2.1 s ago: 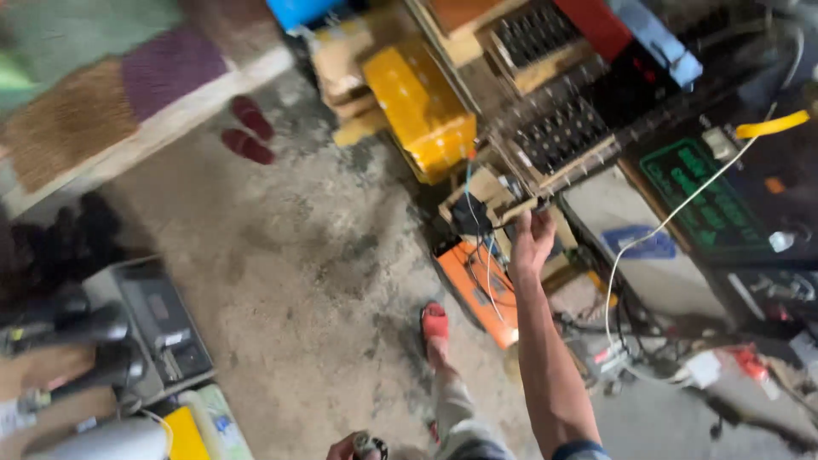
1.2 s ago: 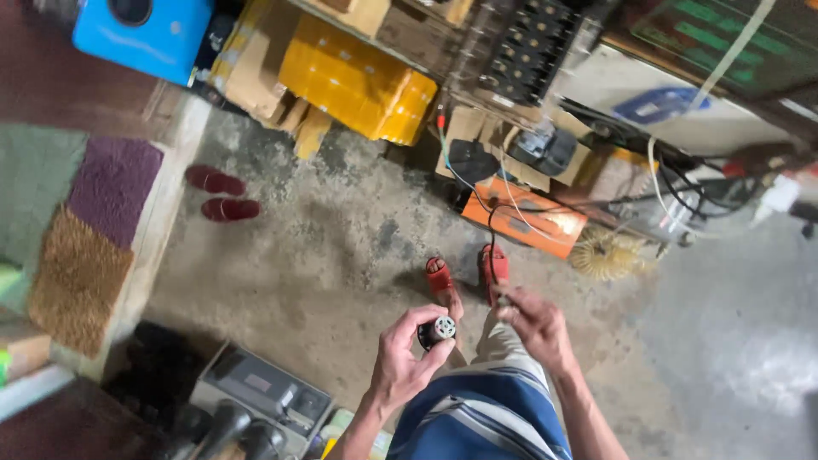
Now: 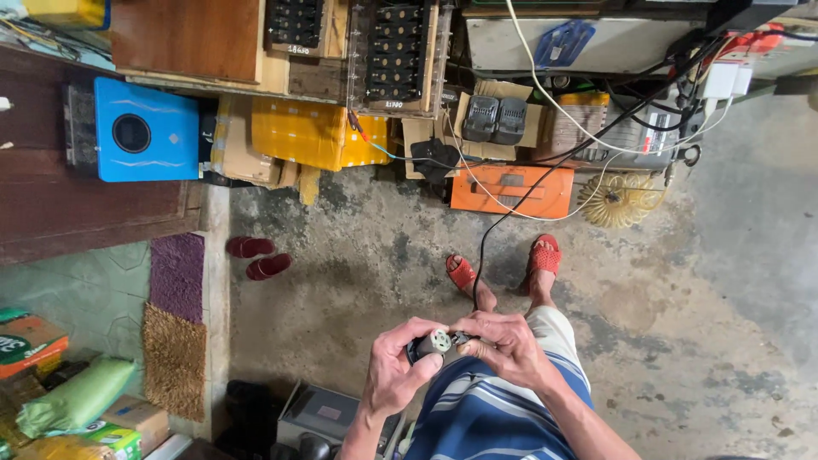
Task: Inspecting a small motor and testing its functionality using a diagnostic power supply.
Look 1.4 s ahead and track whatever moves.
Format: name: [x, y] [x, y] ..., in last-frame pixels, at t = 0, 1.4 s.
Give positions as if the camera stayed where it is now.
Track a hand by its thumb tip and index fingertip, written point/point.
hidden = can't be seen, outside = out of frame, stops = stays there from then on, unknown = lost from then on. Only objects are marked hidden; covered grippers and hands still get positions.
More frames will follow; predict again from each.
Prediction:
small silver motor with black flange: [429, 344] [415, 318]
black test lead with clip: [476, 291] [461, 266]
left hand: [439, 355]/[447, 333] [429, 327]/[428, 308]
right hand: [460, 348]/[447, 333] [447, 322]/[446, 274]

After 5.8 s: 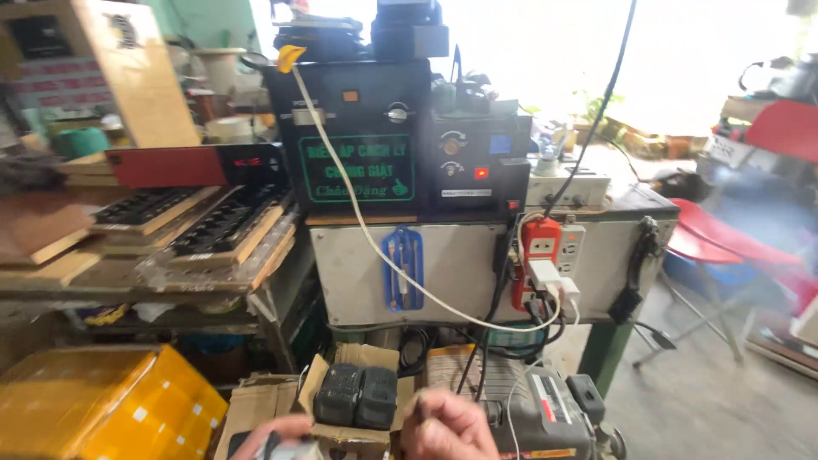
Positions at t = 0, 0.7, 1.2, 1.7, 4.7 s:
small silver motor with black flange: hidden [336, 451] outside outside outside
test lead with red clip and teal-white wire: [419, 411] [381, 446] [380, 453] [376, 459] [376, 458]
right hand: [422, 425]/[410, 416] [386, 457]/[373, 435] outside/[368, 446] outside/[362, 453] outside/[369, 446]

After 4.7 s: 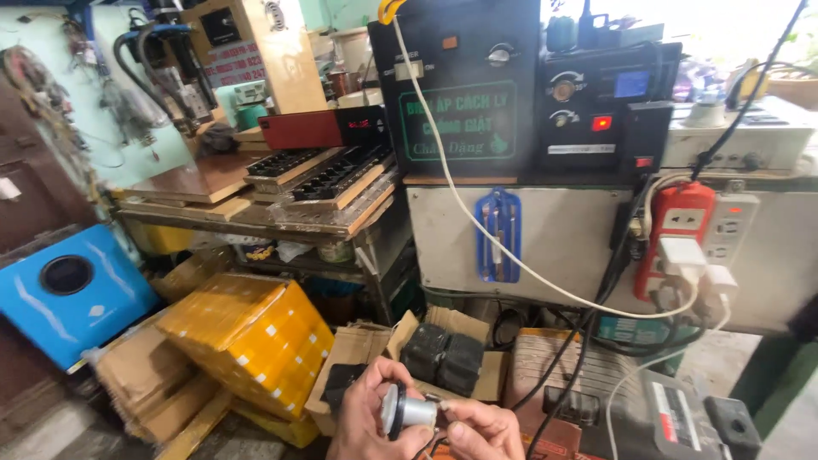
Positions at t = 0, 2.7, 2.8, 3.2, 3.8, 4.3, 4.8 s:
small silver motor with black flange: [409, 411] [413, 391] [417, 401] [409, 408] [415, 408] [403, 398] [398, 395]
black test lead with clip: hidden hidden hidden [424, 453] [420, 459] [414, 459] outside
left hand: [421, 423]/[411, 395] [396, 374]/[412, 373] [433, 410]/[419, 391] [424, 428]/[414, 389] [428, 427]/[424, 396] [421, 417]/[427, 384] [402, 403]/[413, 390]

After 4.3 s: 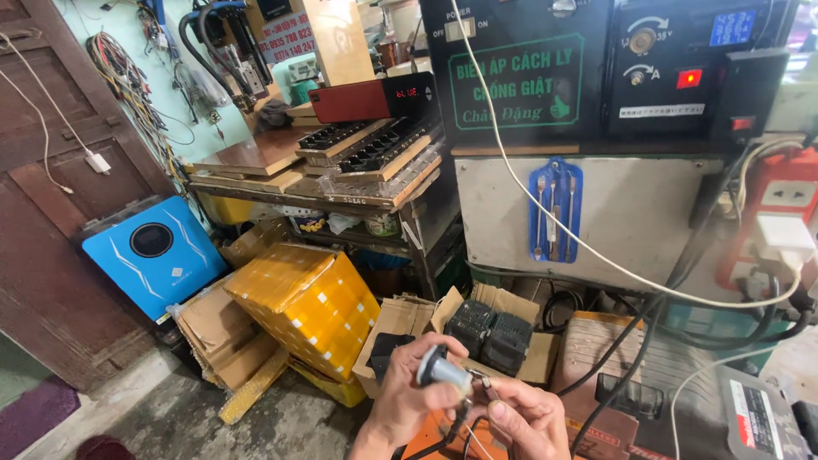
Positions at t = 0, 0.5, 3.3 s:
small silver motor with black flange: [442, 371] [438, 366] [436, 347]
test lead with red clip and teal-white wire: [488, 390] [471, 388] hidden
left hand: [460, 390]/[468, 358] [441, 374]/[453, 363] [454, 354]/[460, 340]
right hand: [491, 402]/[469, 383] [474, 404]/[463, 383] unknown

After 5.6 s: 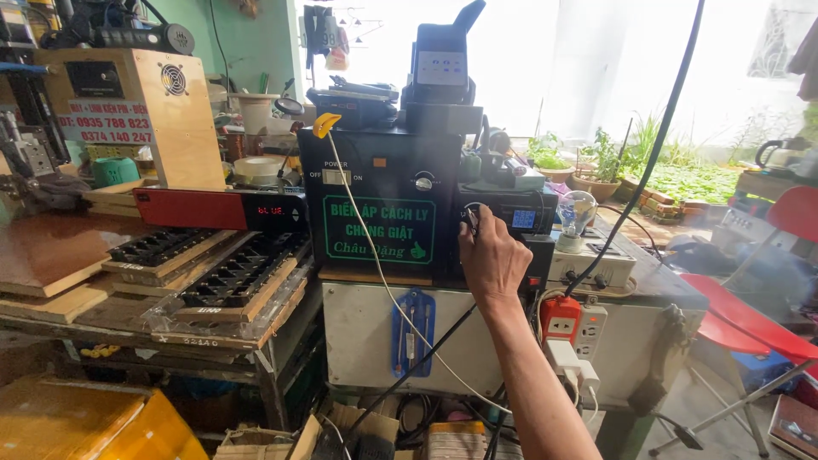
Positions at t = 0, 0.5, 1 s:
test lead with red clip and teal-white wire: [468, 224] [470, 224] [463, 458]
right hand: [464, 225]/[483, 206] [462, 225]/[487, 209] outside/[447, 426]

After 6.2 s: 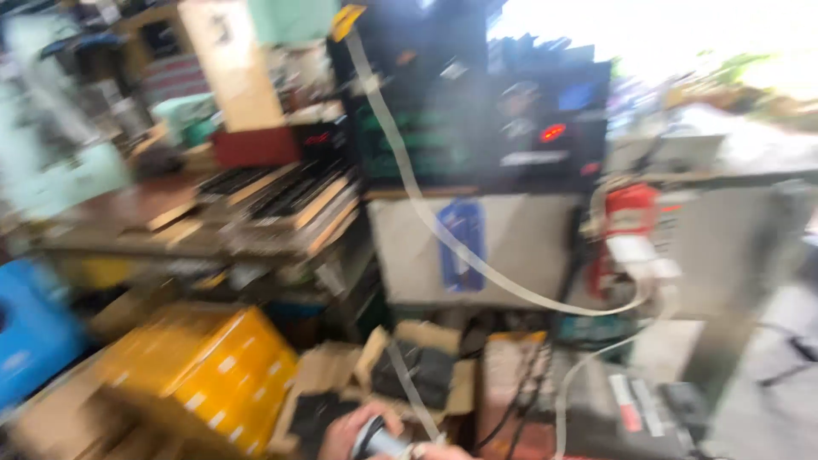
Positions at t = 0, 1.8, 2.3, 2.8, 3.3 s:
small silver motor with black flange: [380, 442] outside hidden hidden hidden
test lead with red clip and teal-white wire: hidden [260, 307] [202, 301] [205, 298] [208, 286]
left hand: [396, 450]/[394, 432] [160, 458]/[193, 445] unknown

